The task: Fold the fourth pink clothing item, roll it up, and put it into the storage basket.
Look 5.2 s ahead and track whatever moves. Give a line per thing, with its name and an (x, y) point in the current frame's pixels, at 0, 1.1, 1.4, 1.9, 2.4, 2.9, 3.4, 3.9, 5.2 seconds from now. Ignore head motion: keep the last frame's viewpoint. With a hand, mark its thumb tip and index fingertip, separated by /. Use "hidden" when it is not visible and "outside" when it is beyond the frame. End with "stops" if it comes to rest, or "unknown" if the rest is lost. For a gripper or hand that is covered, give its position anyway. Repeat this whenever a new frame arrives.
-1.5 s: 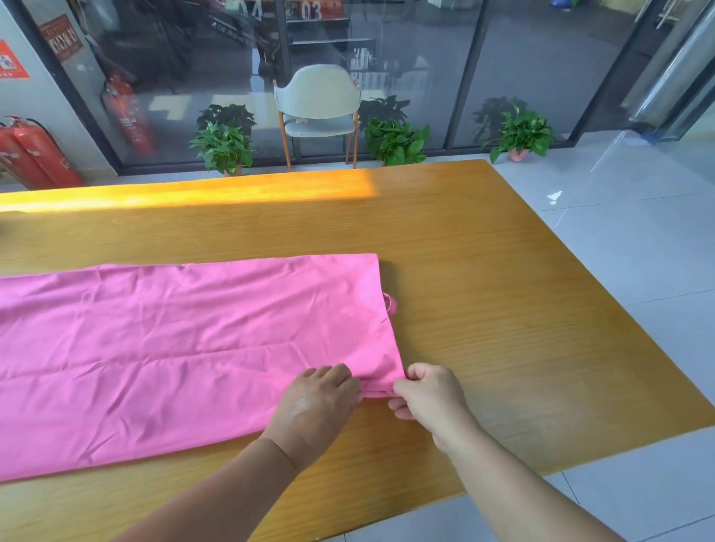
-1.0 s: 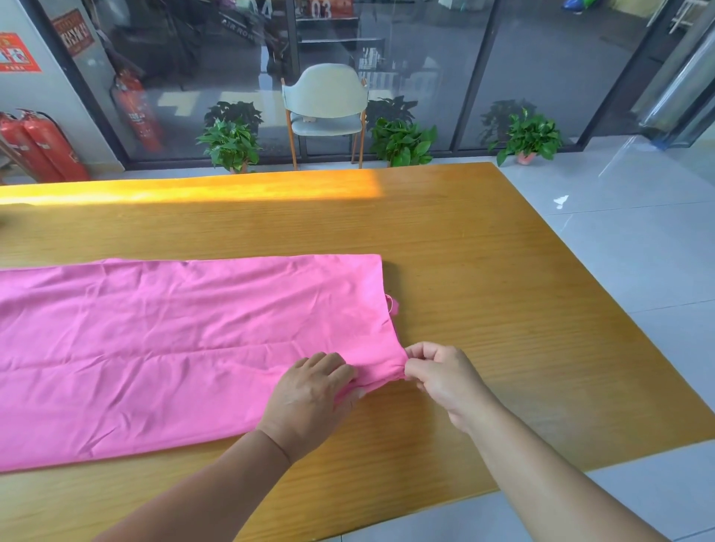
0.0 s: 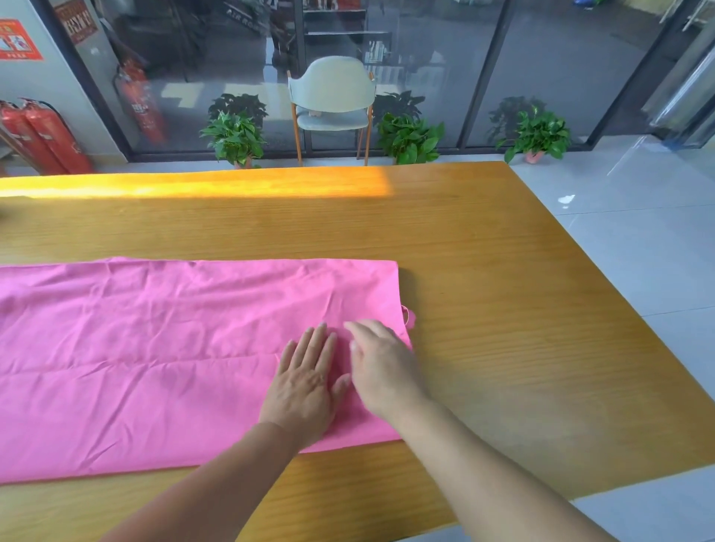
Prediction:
pink cloth with hanging loop: (179, 358) (185, 356) (189, 355) (178, 352) (165, 355) (153, 353) (131, 354) (88, 362) (116, 353)
left hand: (347, 371)/(332, 332) (376, 343)/(366, 304) (380, 345)/(368, 304) (300, 295)/(285, 266) (250, 301)/(251, 277) (164, 306)/(164, 280) (4, 283)/(3, 262) outside (63, 415)/(84, 410)
right hand: (356, 338)/(344, 321) (429, 308)/(420, 309) (440, 296)/(435, 285) (311, 285)/(330, 260) (255, 292)/(268, 273) (207, 293)/(228, 268) (153, 304)/(186, 275) (119, 306)/(164, 279) (187, 395)/(192, 402)

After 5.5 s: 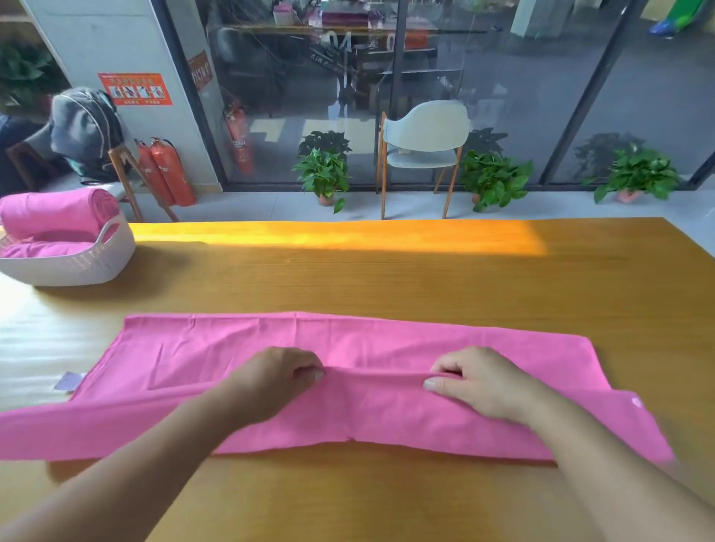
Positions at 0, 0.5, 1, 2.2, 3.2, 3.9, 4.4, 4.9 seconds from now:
pink cloth with hanging loop: (352, 389) (350, 347) (350, 336) (300, 389) (290, 365) (287, 364) (237, 367) (198, 367)
left hand: (319, 368)/(325, 369) (329, 301)/(321, 309) (331, 290)/(314, 296) (93, 395)/(91, 402) (109, 338)/(109, 345) (100, 327)/(102, 340) (79, 345)/(87, 340) (47, 362)/(32, 383)
right hand: (426, 385)/(436, 397) (414, 312)/(433, 324) (418, 303)/(441, 318) (222, 370)/(226, 352) (253, 324)/(284, 330) (261, 320)/(287, 330) (111, 336)/(128, 331) (92, 312)/(121, 315)

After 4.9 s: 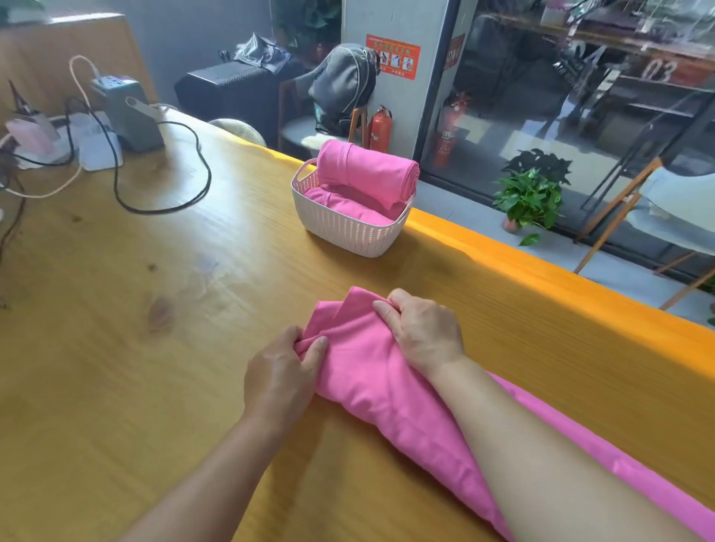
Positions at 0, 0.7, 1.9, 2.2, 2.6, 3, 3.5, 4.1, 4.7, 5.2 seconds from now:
pink cloth with hanging loop: (480, 447) (573, 499) (610, 535) (618, 541) outside outside outside outside outside outside
left hand: (323, 337)/(305, 354) (396, 377)/(373, 318) (647, 510)/(611, 431) (665, 533)/(612, 434) outside/(681, 489) outside outside outside outside/(687, 472) (631, 518)/(575, 423)
right hand: (375, 303)/(394, 316) (428, 395)/(443, 351) (652, 518)/(634, 446) outside outside outside outside outside outside outside

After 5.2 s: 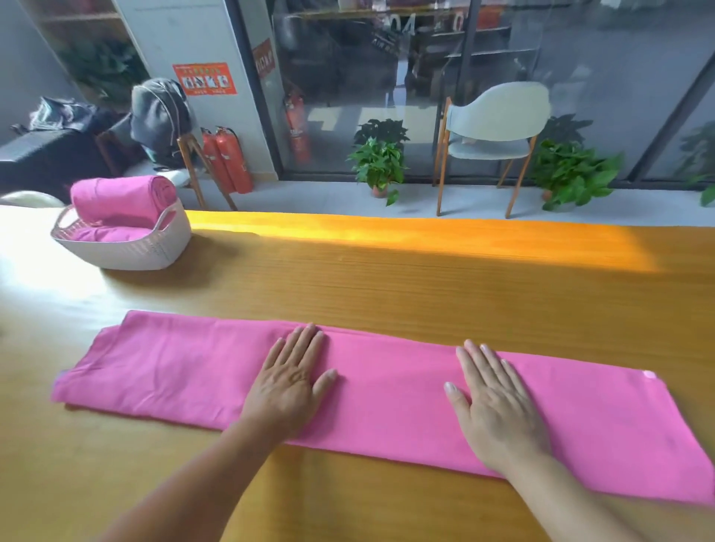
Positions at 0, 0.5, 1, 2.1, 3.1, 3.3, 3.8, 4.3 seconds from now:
pink cloth with hanging loop: (363, 393) (345, 392) (299, 383) (272, 350) (253, 364) (279, 350) (301, 341) (291, 371)
left hand: (335, 370)/(320, 325) (258, 365)/(261, 326) (161, 343)/(172, 306) (158, 371)/(184, 328) (232, 403)/(251, 367) (271, 411)/(286, 368) (310, 424)/(317, 388) (300, 422)/(325, 364)
right hand: (457, 383)/(466, 339) (311, 368)/(332, 335) (302, 369)/(326, 331) (329, 292)/(376, 281) (270, 298)/(282, 296) (325, 277)/(357, 266) (300, 265)/(328, 244) (288, 339)/(312, 320)

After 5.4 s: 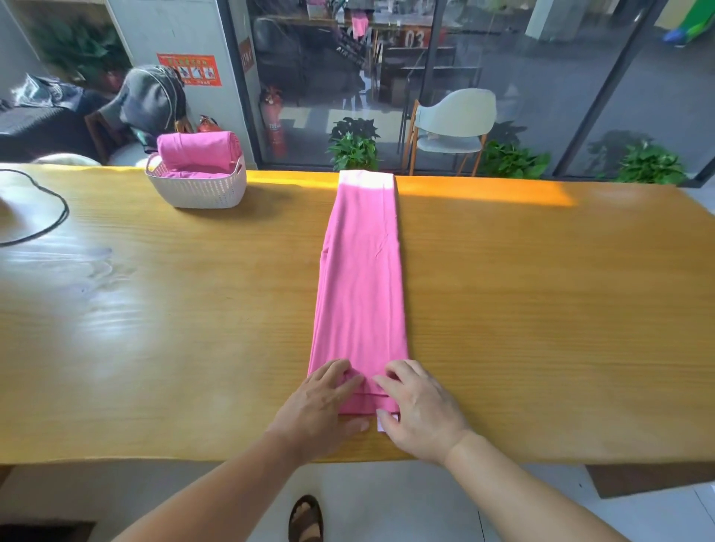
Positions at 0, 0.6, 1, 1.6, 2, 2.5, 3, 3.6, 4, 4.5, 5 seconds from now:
pink cloth with hanging loop: (361, 285) (365, 273) (364, 273) (362, 265) (362, 262) (361, 256) (362, 249) stops
left hand: (373, 417)/(367, 371) (341, 367)/(351, 367) (358, 391)/(361, 362) (340, 359)/(347, 351) (341, 343)/(356, 324) (349, 345)/(355, 342) (349, 314)/(343, 317) (349, 336)/(345, 331) (349, 328)/(345, 328) (351, 318)/(353, 320) (344, 332)/(354, 328)
right hand: (379, 407)/(375, 383) (396, 387)/(389, 387) (390, 363)/(382, 365) (376, 359)/(385, 355) (377, 336)/(394, 327) (376, 355)/(380, 348) (384, 320)/(391, 322) (384, 324)/(399, 324) (383, 350)/(384, 326) (387, 329)/(389, 326) (387, 324)/(389, 327)

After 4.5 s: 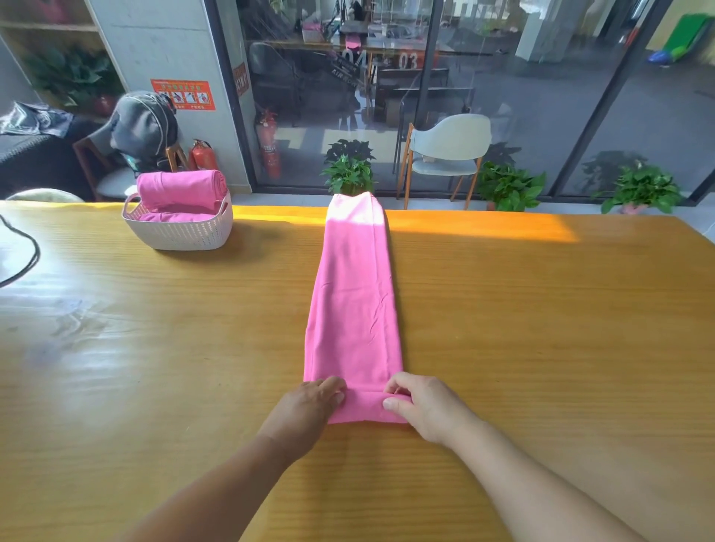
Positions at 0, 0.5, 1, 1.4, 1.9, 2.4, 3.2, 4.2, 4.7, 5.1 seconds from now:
pink cloth with hanging loop: (354, 307) (352, 305) (351, 299) (351, 295) (351, 290) (353, 286) (348, 283) (355, 270) (350, 283) (352, 276)
left hand: (341, 387)/(344, 386) (334, 403)/(345, 397) (343, 402)/(341, 404) (347, 367)/(348, 371) (344, 405)/(346, 375) (347, 349)/(352, 342) (347, 351)/(347, 346) (347, 326)/(349, 314) (349, 343)/(355, 325) (346, 330)/(353, 313)
right hand: (381, 400)/(384, 396) (382, 392)/(384, 396) (374, 396)/(380, 388) (373, 378)/(383, 385) (368, 387)/(369, 364) (373, 359)/(372, 346) (369, 365)/(374, 349) (364, 306)/(375, 317) (368, 343)/(371, 328) (370, 332)/(374, 311)

